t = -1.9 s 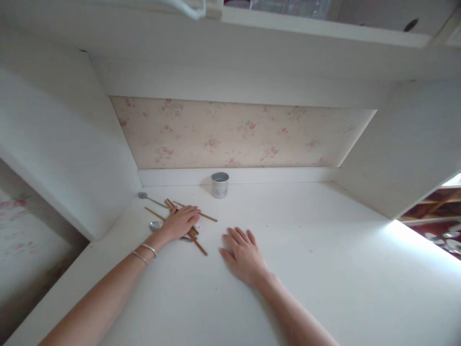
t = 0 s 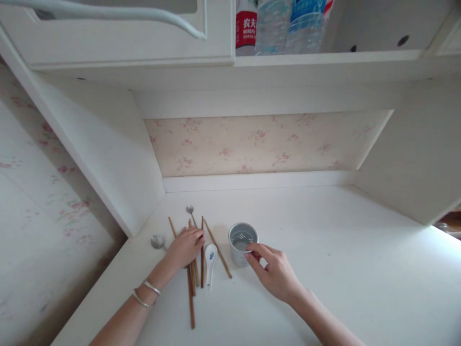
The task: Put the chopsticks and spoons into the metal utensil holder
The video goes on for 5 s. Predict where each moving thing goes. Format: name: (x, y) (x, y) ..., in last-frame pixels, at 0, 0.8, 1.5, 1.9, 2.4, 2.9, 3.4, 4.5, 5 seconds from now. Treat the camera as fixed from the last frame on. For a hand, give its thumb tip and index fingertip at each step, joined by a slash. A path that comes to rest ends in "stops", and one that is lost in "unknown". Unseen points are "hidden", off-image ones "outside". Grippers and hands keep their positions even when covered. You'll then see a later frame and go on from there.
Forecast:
small slender metal spoon: (193, 219) (195, 234) stops
wooden chopstick: (218, 248) (218, 248) (218, 248) (218, 248) (218, 248) (218, 248) (222, 251) (275, 201) (273, 211)
left hand: (205, 237)/(208, 238) (200, 253)/(206, 251) (205, 257)/(208, 256) stops
right hand: (250, 254)/(246, 254) (239, 288)/(235, 289) (224, 284)/(226, 266) (224, 283)/(226, 289) unknown

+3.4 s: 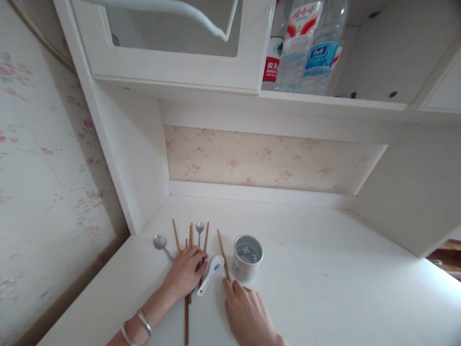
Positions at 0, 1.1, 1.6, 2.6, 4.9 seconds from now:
wooden chopstick: (224, 258) (280, 214) (277, 224) (262, 237) (243, 232)
wooden chopstick: (205, 250) (205, 250) (205, 250) (205, 250) (208, 259)
right hand: (237, 300)/(223, 286) (260, 231)/(256, 232) (256, 235)/(250, 236) (258, 236)/(253, 240) unknown

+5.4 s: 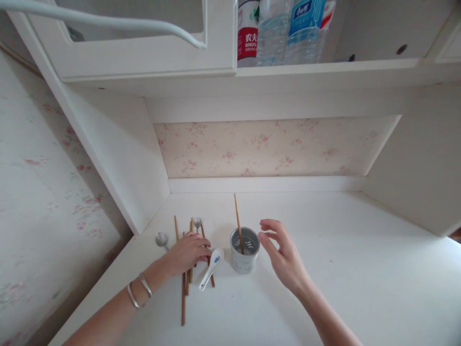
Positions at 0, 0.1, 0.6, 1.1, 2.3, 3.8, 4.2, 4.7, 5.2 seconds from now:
wooden chopstick: (207, 252) (209, 252) (213, 245) (208, 203) (242, 223) (224, 203) (229, 203) (238, 219) (240, 223)
left hand: (208, 260)/(214, 259) (210, 259)/(215, 257) (211, 247)/(215, 248) (204, 190)/(205, 188) (244, 217)/(243, 216) (225, 202)/(223, 199) (234, 208)/(229, 199) (241, 219)/(240, 219) (237, 227)/(236, 222)
right hand: (264, 235)/(260, 225) (258, 237)/(255, 225) (247, 263)/(246, 239) (238, 261)/(252, 231) (241, 265)/(251, 231) stops

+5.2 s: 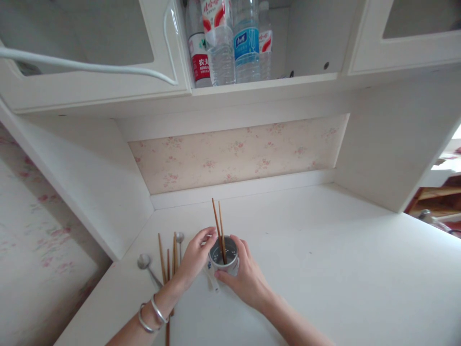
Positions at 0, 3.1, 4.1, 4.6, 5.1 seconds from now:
metal utensil holder: (225, 258) (218, 275) (227, 268) stops
wooden chopstick: (163, 261) (159, 209) (259, 219) (257, 214) (231, 232)
left hand: (215, 235)/(216, 230) (218, 265)/(226, 251) (220, 265)/(223, 246) stops
right hand: (222, 274)/(229, 238) (173, 207)/(168, 202) (257, 220)/(252, 221) (255, 222)/(261, 204) (232, 238)/(238, 216)

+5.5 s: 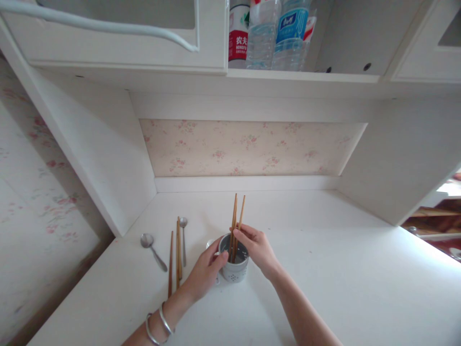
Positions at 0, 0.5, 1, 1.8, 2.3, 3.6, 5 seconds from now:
wooden chopstick: (233, 227) (233, 227) (236, 226) (238, 228) (237, 229) (243, 231) (239, 229)
dark wooden chopstick: (171, 270) (171, 270) (171, 270) (171, 270) (168, 278) (229, 213) (234, 226)
left hand: (229, 251)/(232, 233) (229, 253)/(231, 235) (229, 253)/(232, 235) (229, 255)/(231, 235) (171, 249)/(167, 259) (230, 210)/(231, 213) (232, 244)/(229, 226)

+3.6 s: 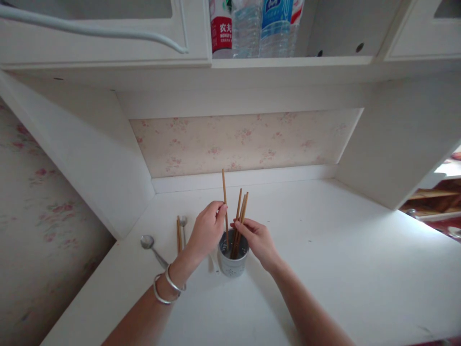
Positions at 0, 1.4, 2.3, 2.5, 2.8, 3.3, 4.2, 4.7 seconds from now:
dark wooden chopstick: (225, 210) (231, 222) stops
wooden chopstick: (180, 240) (180, 240) (180, 240) (180, 240) (180, 243) (181, 249) (254, 202) (239, 218)
left hand: (225, 206)/(227, 209) (230, 240)/(226, 222) unknown
right hand: (237, 222)/(231, 224) (235, 225)/(227, 231) (143, 268)/(153, 261) unknown

